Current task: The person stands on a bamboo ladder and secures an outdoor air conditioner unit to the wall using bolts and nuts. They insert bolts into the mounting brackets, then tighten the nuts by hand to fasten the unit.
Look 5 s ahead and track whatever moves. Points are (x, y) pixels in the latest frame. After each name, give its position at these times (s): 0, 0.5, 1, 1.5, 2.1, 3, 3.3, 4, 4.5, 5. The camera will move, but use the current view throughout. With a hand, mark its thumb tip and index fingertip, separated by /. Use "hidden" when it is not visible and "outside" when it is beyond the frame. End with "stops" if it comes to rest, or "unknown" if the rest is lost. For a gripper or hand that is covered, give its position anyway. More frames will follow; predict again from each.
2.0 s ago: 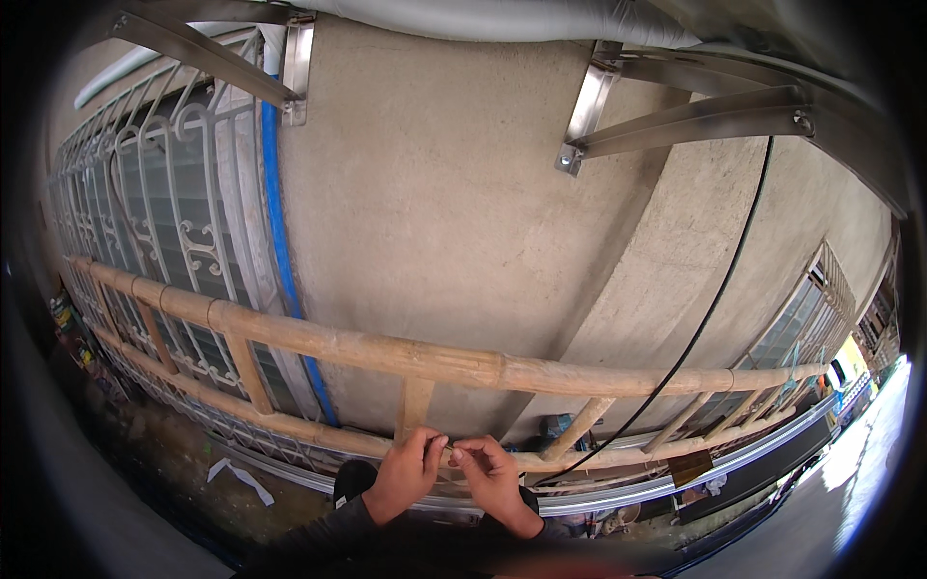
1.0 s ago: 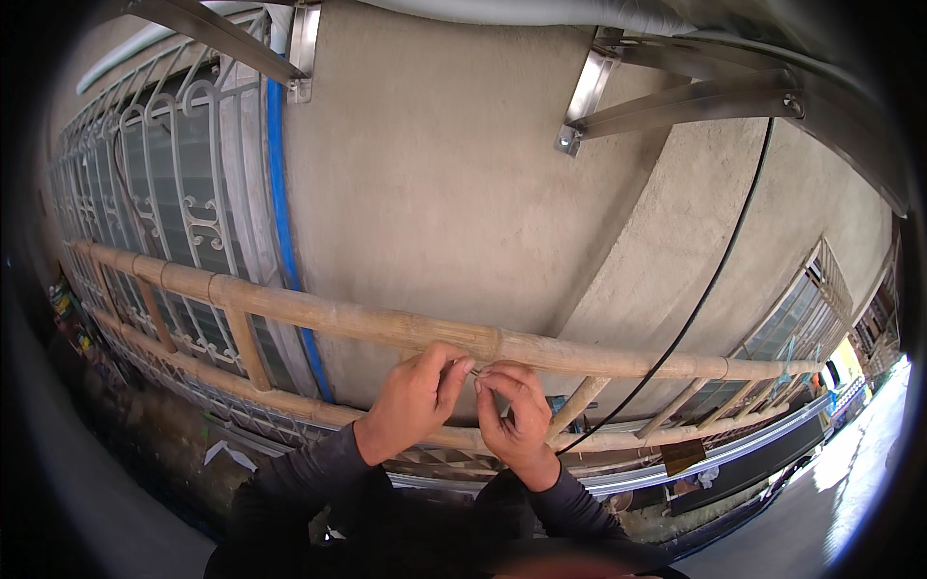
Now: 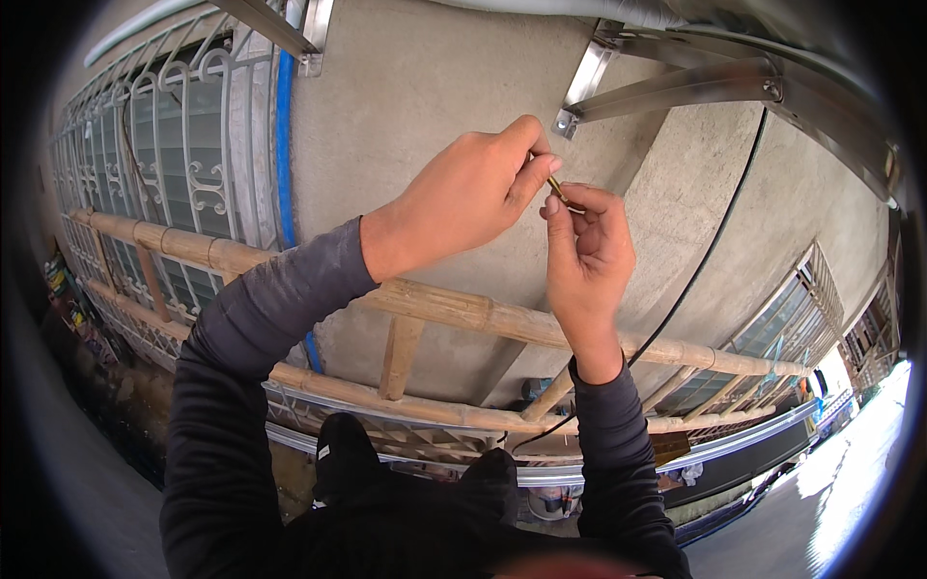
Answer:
brass bolt with washer: (555, 185) (634, 14) hidden hidden hidden hidden hidden hidden hidden hidden
left hand: (550, 166)/(534, 166) outside (663, 15)/(669, 16) (668, 19)/(672, 10) (663, 21)/(668, 8) (658, 12)/outside (663, 18)/(670, 12) (667, 20)/(667, 30) (676, 18)/(676, 30) (671, 19)/(670, 23)
right hand: (553, 199)/(567, 188) (539, 240)/(547, 229) (533, 289)/(537, 279) (536, 289)/(538, 280) (676, 75)/(691, 69) (677, 54)/(686, 37) (677, 57)/(688, 41) (679, 60)/(690, 49) stops

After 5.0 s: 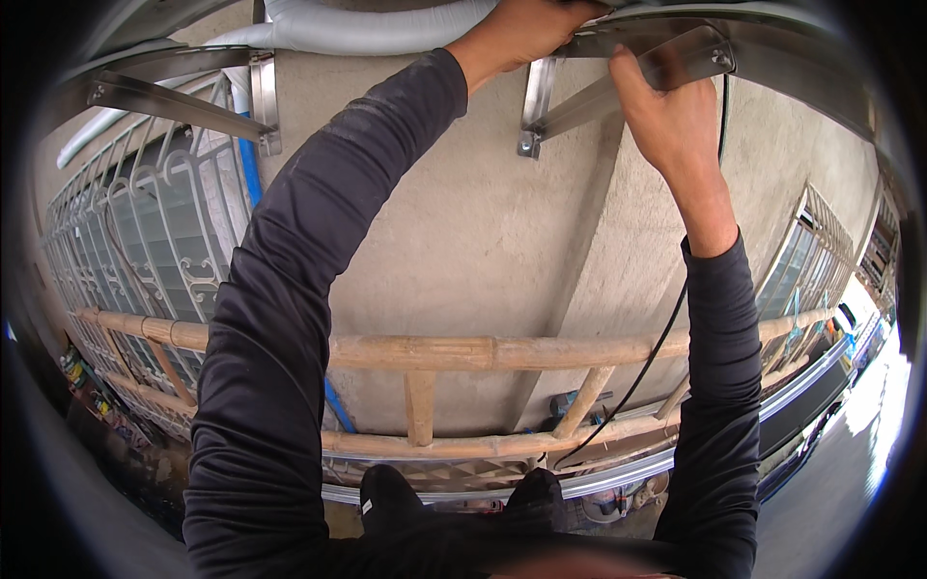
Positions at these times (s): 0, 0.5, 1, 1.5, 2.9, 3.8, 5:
left hand: (603, 7)/(604, 11) (602, 7)/(600, 14) (595, 7)/(591, 27) (593, 9)/(597, 37) (577, 55)/(580, 76) (618, 53)/(601, 74) (604, 51)/(603, 63)
right hand: (619, 52)/(626, 37) (617, 55)/(624, 39) (616, 53)/(625, 37) (634, 94)/(640, 74) (671, 56)/(641, 41) (659, 30)/(623, 13) (659, 32)/(630, 26)

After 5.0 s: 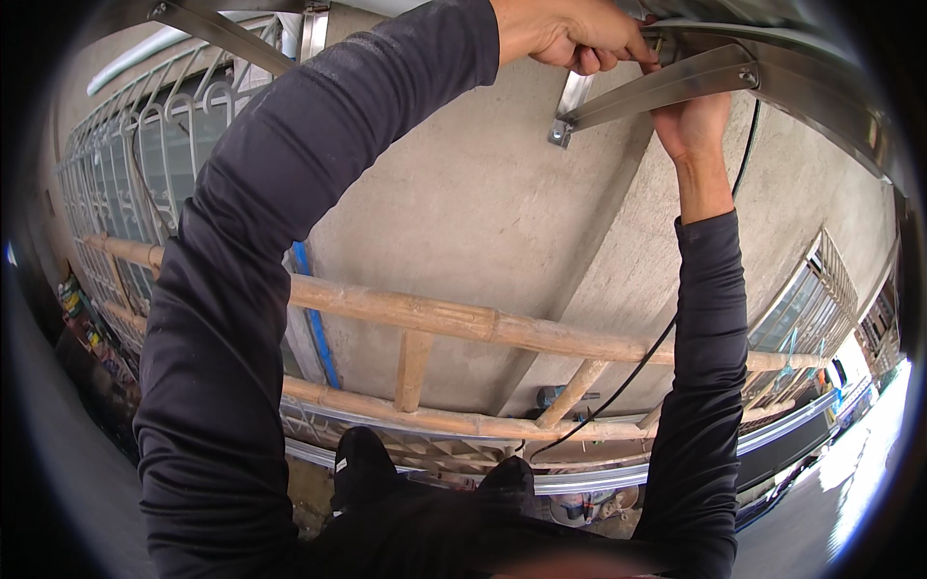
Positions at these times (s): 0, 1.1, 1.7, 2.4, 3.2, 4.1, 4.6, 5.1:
left hand: (646, 57)/(643, 68) (659, 54)/(648, 74) (643, 27)/(643, 70) (618, 14)/(637, 58) (603, 5)/(646, 64) (596, 10)/(640, 49) stops
right hand: (699, 49)/(674, 40) (699, 48)/(671, 31) (703, 50)/(677, 37) (706, 49)/(666, 27) (704, 46)/(667, 21) (704, 46)/(665, 16) (702, 48)/(666, 23) (700, 51)/(666, 25)

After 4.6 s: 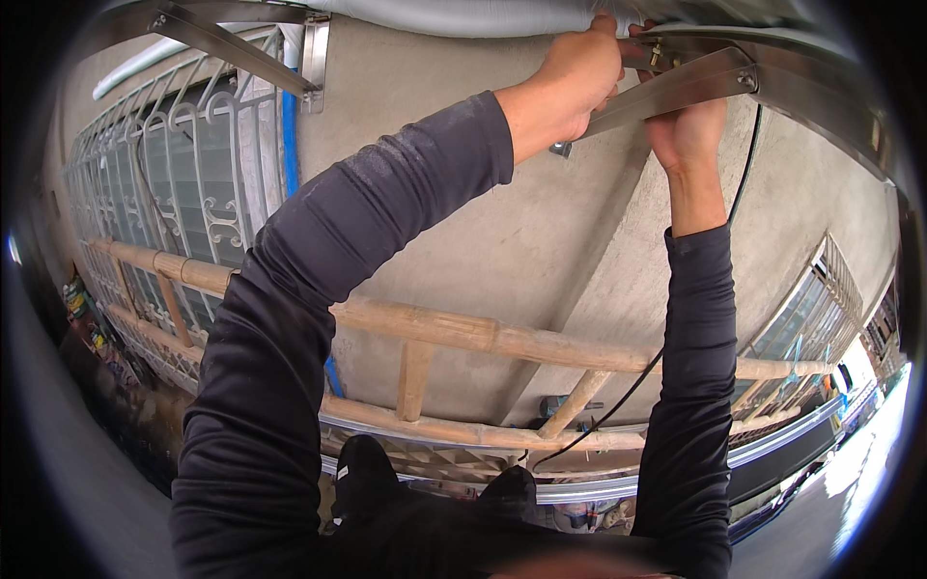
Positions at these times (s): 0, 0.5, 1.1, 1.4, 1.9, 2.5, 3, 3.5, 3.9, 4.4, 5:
brass bolt with washer: hidden hidden hidden hidden hidden hidden hidden (496, 232) (467, 273) (450, 263) (445, 272)
small brass hex nut: hidden hidden hidden hidden hidden hidden hidden (502, 232) (472, 270) (459, 259) (460, 272)
left hand: (598, 16)/(643, 59) (596, 14)/(644, 55) (617, 22)/(651, 60) (646, 42)/(656, 62) (658, 57)/(660, 70) (658, 56)/(661, 71) (653, 54)/(653, 69) (458, 153)/(531, 196) (432, 213)/(500, 238) (433, 262)/(448, 252) (429, 265)/(445, 259)
right hand: (701, 53)/(665, 28) (699, 56)/(665, 30) (706, 55)/(667, 32) (705, 55)/(666, 31) (695, 53)/(663, 28) (698, 50)/(670, 28) (693, 54)/(664, 34) (581, 212)/(583, 175) (480, 278)/(473, 262) (475, 249)/(454, 258) (469, 239)/(449, 284)

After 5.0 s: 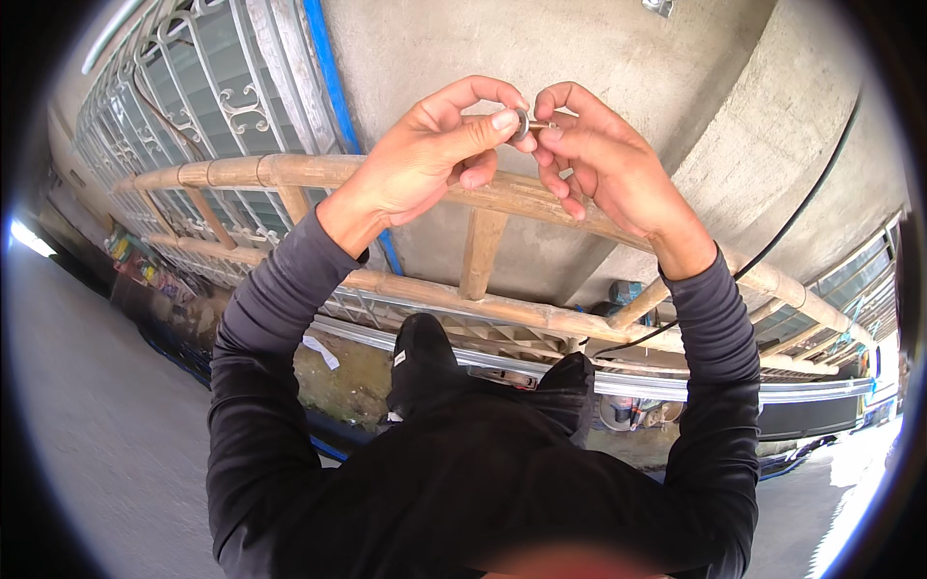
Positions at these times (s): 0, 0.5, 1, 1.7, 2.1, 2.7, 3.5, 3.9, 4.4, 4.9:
brass bolt with washer: (530, 124) (528, 126) (531, 129) (526, 129) (524, 122) (516, 115) (353, 27) hidden hidden hidden
left hand: (509, 114)/(528, 109) (500, 111)/(522, 111) (501, 115)/(522, 115) (494, 113)/(519, 114) (488, 105)/(513, 110) (475, 100)/(506, 102) (317, 26)/(339, 9) unknown
right hand: (564, 83)/(534, 141) (554, 102)/(537, 147) (552, 104)/(536, 147) (546, 114)/(532, 150) (559, 99)/(530, 135) (543, 118)/(528, 103) (549, 130)/(549, 121) (541, 149)/(539, 144) stops

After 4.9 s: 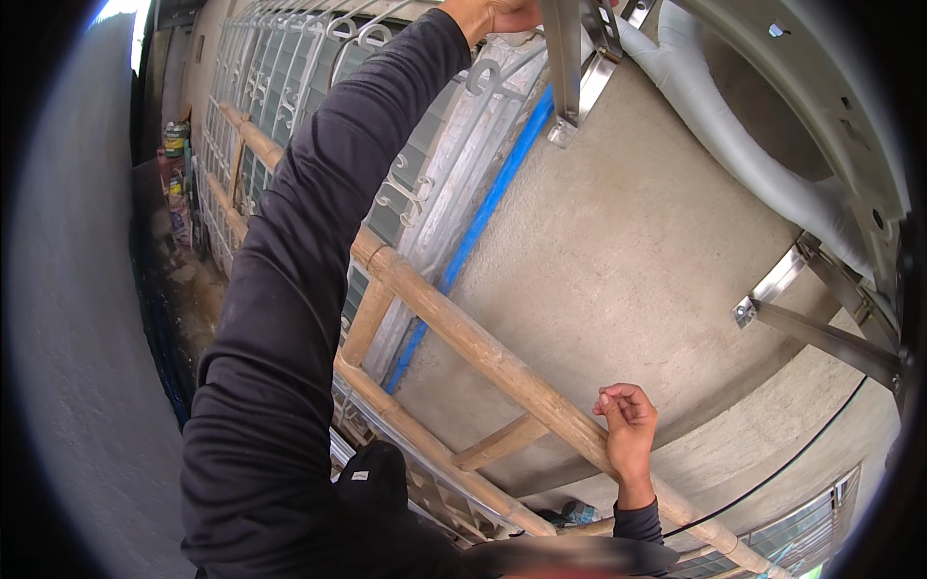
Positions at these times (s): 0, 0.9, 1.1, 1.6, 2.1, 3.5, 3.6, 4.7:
right hand: (604, 396)/(606, 392) (606, 396)/(609, 392) (606, 396)/(609, 392) (605, 394)/(608, 390) (618, 383)/(616, 378) (616, 4)/outside (620, 5)/outside (655, 59)/(689, 59)

